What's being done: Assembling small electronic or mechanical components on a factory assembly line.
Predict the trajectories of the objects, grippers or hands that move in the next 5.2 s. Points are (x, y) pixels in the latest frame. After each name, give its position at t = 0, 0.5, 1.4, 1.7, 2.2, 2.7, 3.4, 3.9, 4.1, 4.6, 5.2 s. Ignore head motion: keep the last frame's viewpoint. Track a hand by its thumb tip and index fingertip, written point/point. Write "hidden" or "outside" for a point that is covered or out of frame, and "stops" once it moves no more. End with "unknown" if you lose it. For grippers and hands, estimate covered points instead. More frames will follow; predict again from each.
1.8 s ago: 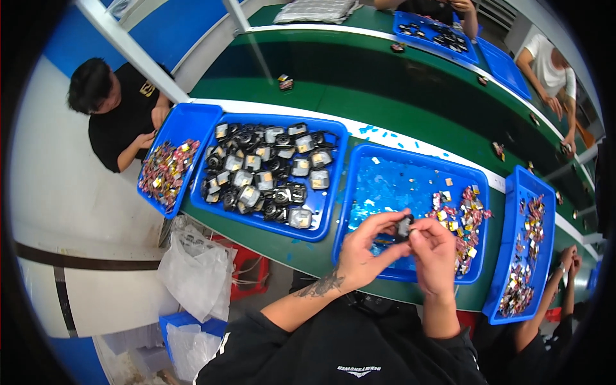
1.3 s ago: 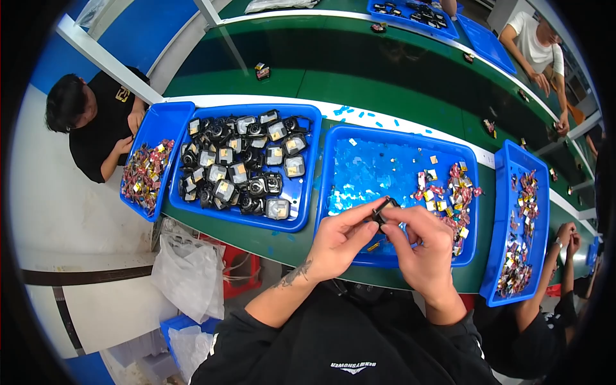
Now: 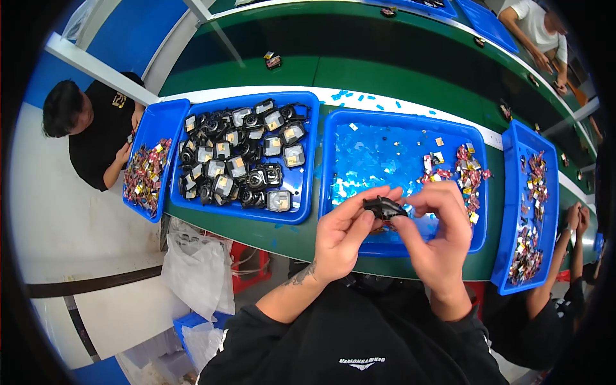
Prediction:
black plastic watch housing: (384, 208) (374, 207) (366, 210) (368, 218) (363, 207) (368, 205) (418, 78) (449, 88) stops
red circuit board with battery: (388, 223) (380, 224) (387, 225) (383, 218) (375, 209) (373, 205) (414, 75) (449, 85) stops
black plastic watch housing: hidden hidden hidden hidden hidden hidden hidden (242, 127) (294, 140) (340, 188) (395, 157)
red circuit board with battery: hidden hidden hidden hidden hidden hidden hidden hidden hidden (420, 170) (437, 184)
left hand: (368, 213)/(380, 185) (362, 206)/(372, 190) (373, 220)/(384, 208) (380, 222)/(386, 219) (378, 224)/(376, 194) (377, 219)/(363, 198) (259, 157)/(253, 141) (236, 120)/(241, 118) (279, 126)/(293, 119) (340, 186)/(345, 169) (417, 198)/(420, 170)
right hand: (399, 219)/(409, 204) (383, 223)/(396, 196) (403, 218)/(406, 213) (401, 226)/(404, 218) (388, 216)/(406, 195) (388, 214)/(401, 184) (416, 83)/(425, 72) (437, 164)/(443, 159) (442, 168)/(447, 163) (428, 164)/(427, 155) (452, 175)/(451, 177)

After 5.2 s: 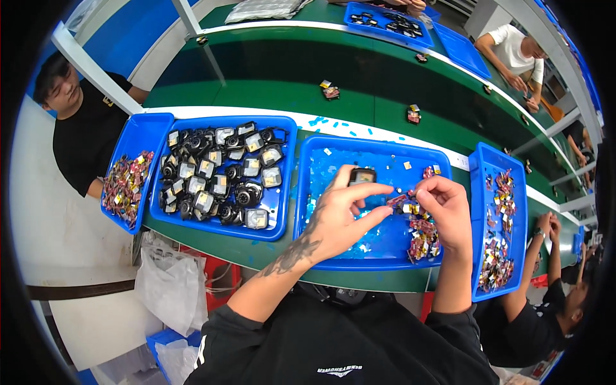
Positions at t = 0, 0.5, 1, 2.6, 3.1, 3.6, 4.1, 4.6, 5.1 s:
black plastic watch housing: (363, 177) (367, 181) (362, 185) (342, 200) (343, 207) (352, 213) (356, 206) (355, 219) (346, 229)
red circuit board with battery: (402, 201) (398, 191) (382, 193) (350, 224) (342, 227) (348, 229) (362, 224) (370, 236) (355, 238)
left hand: (383, 213)/(386, 188) (382, 197)/(383, 193) (374, 201)/(378, 195) (352, 216)/(351, 177) (358, 227)/(361, 193) (351, 230)/(363, 201) (347, 220)/(359, 201) (352, 239)/(360, 225) (346, 242)/(354, 234)
right hand: (416, 192)/(415, 194) (406, 194)/(411, 196) (389, 211)/(392, 203) (383, 218)/(380, 209) (365, 218)/(367, 214) (366, 224)/(373, 218) (362, 233)/(370, 212) (368, 244)/(377, 235) (372, 245)/(375, 233)

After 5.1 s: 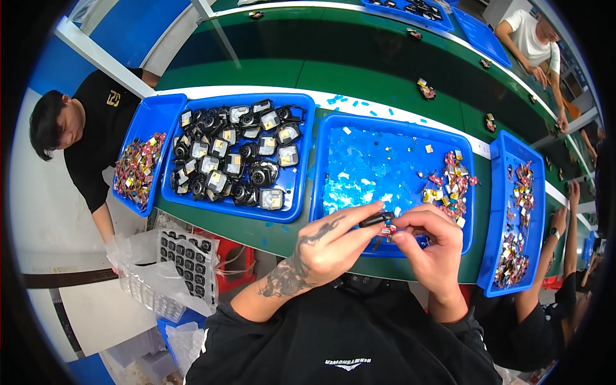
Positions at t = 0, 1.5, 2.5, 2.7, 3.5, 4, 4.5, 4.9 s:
black plastic watch housing: (375, 219) (356, 213) (387, 89) (397, 85) (441, 103) stops
red circuit board with battery: (387, 232) (363, 213) (387, 84) (396, 81) (441, 100) stops
black plastic watch housing: hidden hidden hidden hidden (350, 181) (392, 187) (381, 195) (374, 198)
red circuit board with battery: hidden hidden hidden hidden (428, 188) (417, 223) (402, 215) (396, 212)
left hand: (367, 229)/(377, 221) (378, 229)/(370, 189) (278, 188)/(267, 156) (264, 196)/(258, 164) (353, 188)/(363, 162) (409, 219)/(408, 207) (394, 219)/(392, 207) (390, 220)/(387, 208)
right hand: (394, 234)/(398, 221) (388, 220)/(409, 202) (398, 97)/(401, 81) (396, 92)/(406, 83) (435, 179)/(439, 172) (420, 211)/(422, 207) (406, 210)/(402, 214) (402, 208)/(402, 210)

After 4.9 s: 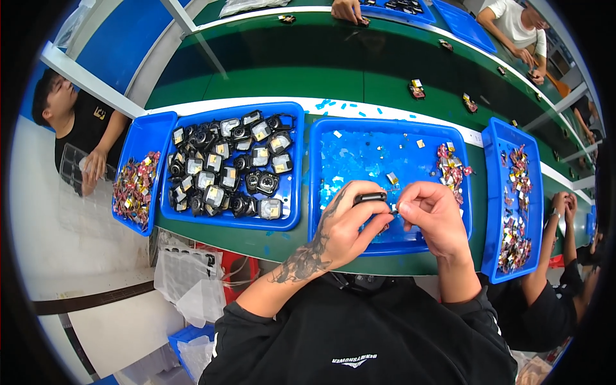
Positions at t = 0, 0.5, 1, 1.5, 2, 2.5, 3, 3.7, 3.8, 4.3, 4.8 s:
black plastic watch housing: (370, 198) (364, 188) (361, 190) (365, 192) (365, 192) (368, 200) (354, 193) (351, 207) (354, 203) (360, 208) (364, 160)
red circuit board with battery: (393, 210) (380, 225) (385, 187) (372, 207) (371, 205) (378, 207) (368, 211) (367, 220) (370, 218) (361, 213) (367, 164)
left hand: (388, 218)/(384, 207) (380, 215)/(376, 207) (368, 200)/(371, 175) (368, 210)/(371, 175) (367, 213)/(369, 177) (365, 216)/(369, 183) (355, 205)/(356, 170) (362, 223)/(369, 213) (370, 225)/(376, 207) (367, 221)/(378, 196) (323, 207)/(318, 175)
right hand: (398, 206)/(399, 207) (392, 189)/(388, 197) (395, 195)/(392, 184) (377, 203)/(381, 200) (372, 204)/(376, 200) (372, 207)/(379, 203) (385, 220)/(390, 204) (382, 223)/(386, 214) (379, 219)/(388, 204) (378, 214)/(392, 191) (382, 163)/(380, 137)

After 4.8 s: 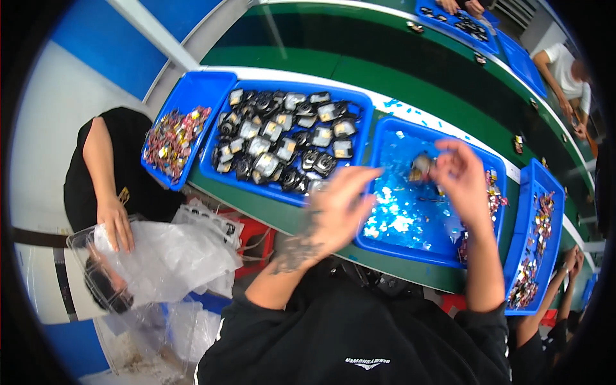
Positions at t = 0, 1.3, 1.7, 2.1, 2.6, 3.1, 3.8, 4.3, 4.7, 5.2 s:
black plastic watch housing: (422, 167) (512, 145) stops
red circuit board with battery: (424, 171) (511, 142) stops
black plastic watch housing: (318, 189) (412, 190) (409, 194) (397, 189) (408, 203) (425, 196) (424, 197) (419, 191) (411, 200) (408, 218)
red circuit board with battery: hidden (438, 221) (428, 221) (418, 205) (427, 222) (426, 222) (424, 225) (420, 217) (432, 225) (426, 227)
left hand: (372, 202)/(377, 170) (427, 223)/(430, 210) (422, 224)/(422, 215) (414, 210)/(415, 206) (418, 211)/(424, 202) (418, 215)/(424, 182) (416, 218)/(423, 188) (412, 203)/(411, 173) (408, 226)/(417, 212) (399, 225)/(414, 216)
right hand: (433, 173)/(436, 148) (436, 208)/(437, 207) (435, 209)/(438, 203) (430, 221)/(433, 214) (435, 219)/(438, 209) (427, 209)/(431, 202) (421, 208)/(426, 204) (417, 233)/(428, 215) (433, 226)/(442, 205) (438, 234)/(447, 226)

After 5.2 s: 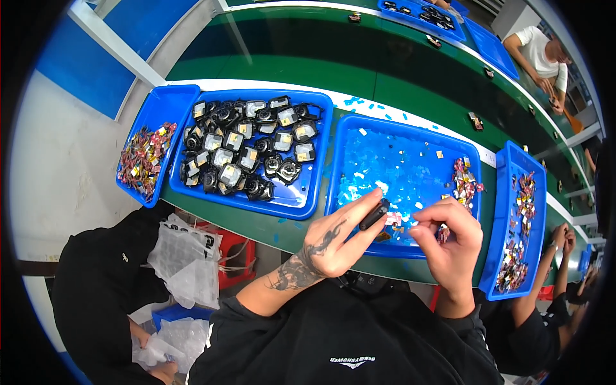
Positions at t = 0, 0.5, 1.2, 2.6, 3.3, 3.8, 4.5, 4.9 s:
black plastic watch housing: (374, 215) (375, 223) (377, 211) (375, 198) (427, 97) stops
red circuit board with battery: (393, 222) (393, 223) (387, 229) (371, 203) (424, 94) stops
black plastic watch housing: (289, 171) (289, 171) (289, 171) (289, 171) (279, 164) (324, 177) (391, 214) (384, 210)
red circuit board with battery: hidden hidden hidden hidden hidden (460, 172) (431, 216) (414, 201)
left hand: (368, 221)/(381, 212) (368, 229)/(382, 221) (380, 232)/(382, 220) (364, 205)/(357, 172) (270, 164)/(284, 147) (332, 183)/(324, 150) (416, 221)/(415, 216) (406, 213)/(404, 208)
right hand: (410, 228)/(417, 219) (401, 221)/(405, 223) (403, 224)/(405, 220) (391, 199)/(398, 172) (457, 121)/(458, 120) (463, 177)/(462, 172) (427, 210)/(431, 202) (423, 199)/(426, 195)

